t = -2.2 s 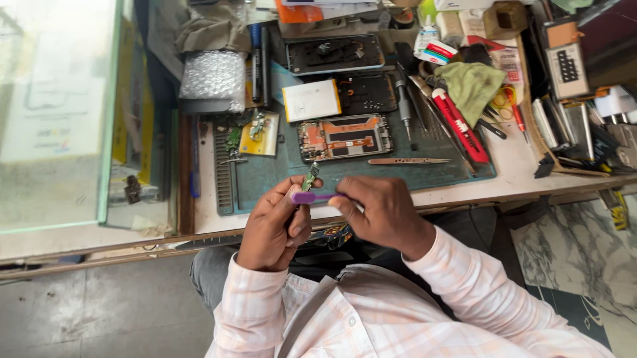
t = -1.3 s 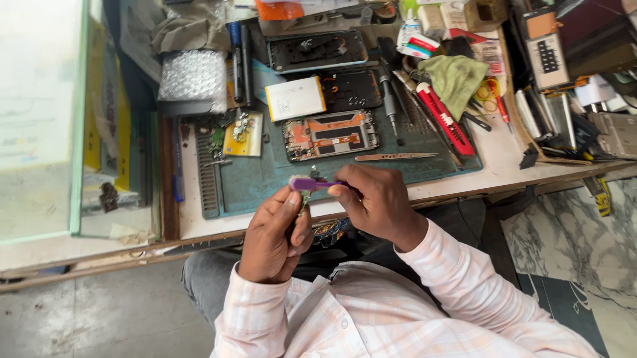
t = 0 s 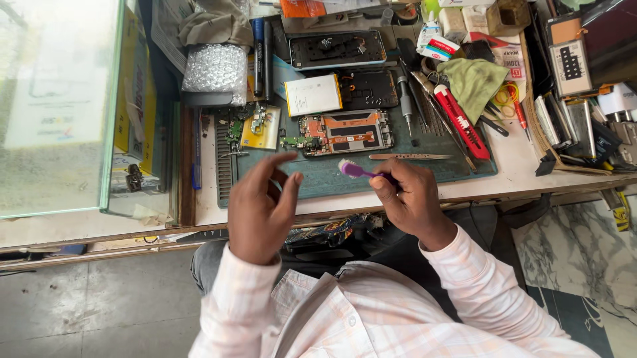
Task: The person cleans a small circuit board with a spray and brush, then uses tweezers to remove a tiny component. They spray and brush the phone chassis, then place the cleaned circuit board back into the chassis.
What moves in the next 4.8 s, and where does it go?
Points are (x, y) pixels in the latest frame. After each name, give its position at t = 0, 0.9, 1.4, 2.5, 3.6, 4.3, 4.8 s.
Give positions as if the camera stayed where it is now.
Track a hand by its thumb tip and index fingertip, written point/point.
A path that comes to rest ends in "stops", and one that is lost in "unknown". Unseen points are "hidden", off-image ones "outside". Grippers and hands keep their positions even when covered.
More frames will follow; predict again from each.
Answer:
small green circuit board: (299, 143) (311, 163) (329, 194) (332, 199) (330, 201) stops
purple toothbrush: (376, 176) (376, 177) (373, 180) (373, 203) (364, 189) (352, 202) (350, 206)
left hand: (297, 179)/(291, 159) (311, 170)/(318, 158) (332, 194)/(337, 188) (332, 208)/(335, 203) (322, 193)/(332, 197) (316, 190)/(327, 195) (315, 193)/(325, 197)
right hand: (367, 181)/(375, 180) (369, 183)/(372, 171) (356, 190)/(359, 184) (358, 211)/(355, 182) (352, 200)/(358, 196) (347, 208)/(357, 204) (346, 215)/(354, 206)

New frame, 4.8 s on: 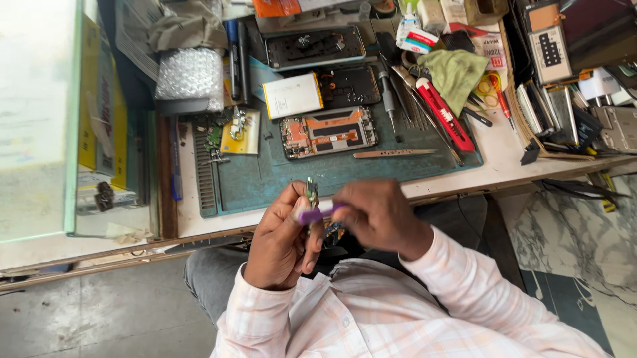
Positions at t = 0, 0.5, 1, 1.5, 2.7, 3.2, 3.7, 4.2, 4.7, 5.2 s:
purple toothbrush: (336, 208) (335, 209) (339, 207) (347, 196) (345, 195) (343, 195) (341, 197) (356, 193) (369, 180) (354, 190)
left hand: (300, 196)/(311, 199) (300, 196)/(311, 201) (302, 199)/(313, 202) (301, 197)/(312, 198) (303, 201)/(314, 199) (303, 202)/(316, 201) (299, 200)/(312, 194) (307, 198)/(321, 183) (314, 199)/(319, 182) (319, 204)/(320, 187)
right hand: (332, 218)/(341, 207) (330, 215)/(340, 208) (334, 214)/(341, 205) (337, 210)/(345, 205) (334, 215)/(349, 205) (330, 212)/(345, 204) (330, 211)/(349, 207) (346, 202)/(354, 197) (360, 185)/(367, 179) (348, 184)/(360, 181)

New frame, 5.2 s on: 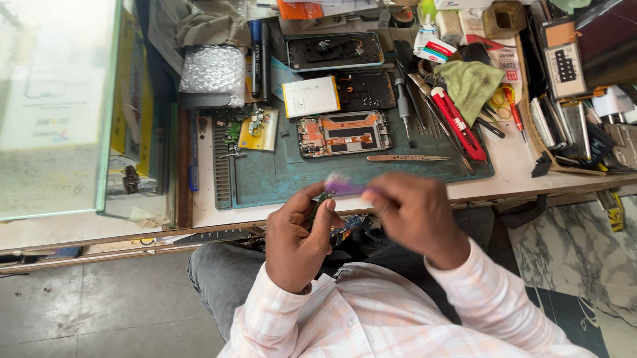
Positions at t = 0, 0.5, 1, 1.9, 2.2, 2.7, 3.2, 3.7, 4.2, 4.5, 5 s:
small green circuit board: (320, 200) (327, 194) (325, 191) (323, 192) (321, 191) (325, 190) (345, 205) (346, 210) (344, 210) (341, 208) (328, 203)
purple toothbrush: (366, 190) (389, 163) (381, 173) (462, 122) (448, 138) stops
tiny black component: (412, 144) (412, 144) (412, 144) (412, 144) (412, 144) (413, 147) (362, 196) (356, 205) (355, 210) (363, 193) (369, 173)
left hand: (331, 203)/(332, 187) (328, 203)/(335, 190) (321, 199)/(331, 187) (320, 200)/(325, 200) (321, 200)/(323, 199) (326, 200)/(327, 199) (343, 208)/(346, 204) (343, 211)/(345, 211) (340, 209)/(338, 209) (337, 210)/(335, 212) (319, 201)/(327, 207)
right hand: (360, 184)/(371, 183) (378, 166)/(383, 170) (374, 176)/(382, 179) (464, 132)/(461, 109) (420, 143)/(421, 132) (414, 153)/(415, 145) (369, 202)/(367, 196) (364, 211)/(359, 204) (363, 216)/(359, 208) (370, 198)/(368, 191) (410, 165)/(413, 149)

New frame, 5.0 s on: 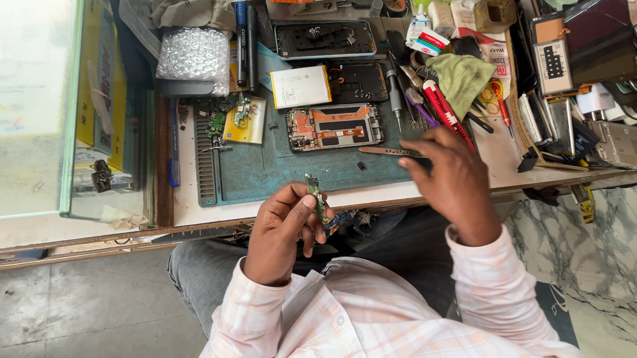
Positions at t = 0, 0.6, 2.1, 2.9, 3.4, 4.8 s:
small green circuit board: (317, 199) (323, 200) (333, 213) stops
metal tweezers: (398, 152) (403, 188) (369, 221) (365, 222) (375, 212) (407, 141)
left hand: (308, 197)/(316, 203) (315, 198)/(332, 175) (333, 223)/(344, 196) (335, 223)/(343, 194) (336, 225)/(345, 198) (333, 221)/(343, 199)
right hand: (401, 160)/(404, 143) (370, 198)/(387, 178) (348, 216)/(352, 210) (344, 219)/(347, 214) (353, 215)/(358, 207) (416, 154)/(429, 141)

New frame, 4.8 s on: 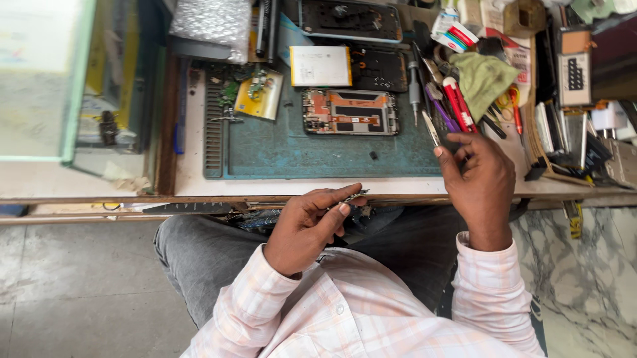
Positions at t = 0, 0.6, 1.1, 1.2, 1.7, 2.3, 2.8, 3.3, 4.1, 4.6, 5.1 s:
small green circuit board: (349, 199) (356, 199) (358, 201) (357, 201) (354, 202) (360, 204) (358, 203) (371, 236) (367, 217) (360, 204) (364, 212)
metal tweezers: (434, 135) (441, 150) stops
braided charging cable: hidden hidden hidden hidden hidden hidden (538, 252) (394, 222) (380, 225) (370, 220) (401, 205)
left hand: (347, 209)/(359, 187) (351, 211)/(363, 186) (351, 213)/(363, 189) (352, 213)/(361, 189) (352, 212)/(362, 188) (355, 214)/(368, 192) (353, 211)/(366, 193) (359, 236)/(384, 225) (349, 221)/(373, 205) (346, 214)/(362, 192) (358, 220)/(370, 195)
right hand: (437, 151)/(452, 140) (485, 168)/(491, 164) (494, 187)/(502, 193) (493, 188)/(499, 194) (459, 223)/(465, 216) (458, 291)/(457, 289) (556, 239)/(551, 246) (414, 245)/(394, 236) (368, 234)/(363, 204) (388, 234)/(380, 220) (410, 222)/(411, 208)

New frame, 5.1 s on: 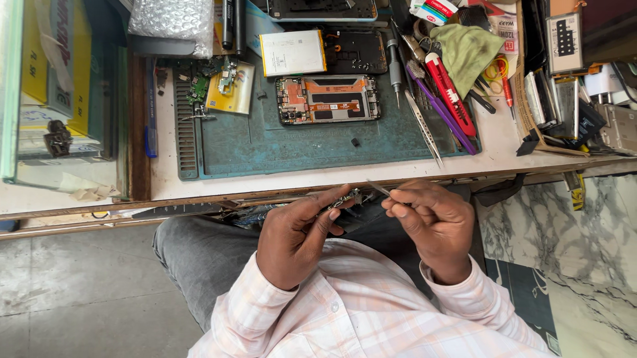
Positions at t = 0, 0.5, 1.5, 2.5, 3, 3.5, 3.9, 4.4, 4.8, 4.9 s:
small green circuit board: (342, 201) (346, 211) (346, 215) stops
braided charging cable: (383, 191) (378, 206) (365, 213) (373, 221) (369, 220) (364, 223) (369, 221) stops
left hand: (337, 209)/(348, 183) (344, 218)/(356, 202) (341, 223)/(355, 203) (335, 227)/(359, 206) (334, 228)/(357, 204) (325, 229)/(352, 204) (337, 226)/(357, 207) stops
right hand: (394, 208)/(394, 193) (394, 211)/(390, 199) (379, 217)/(377, 209) (390, 222)/(389, 218) (386, 223)/(384, 219) (377, 223)/(376, 223) (386, 220)/(384, 216) stops

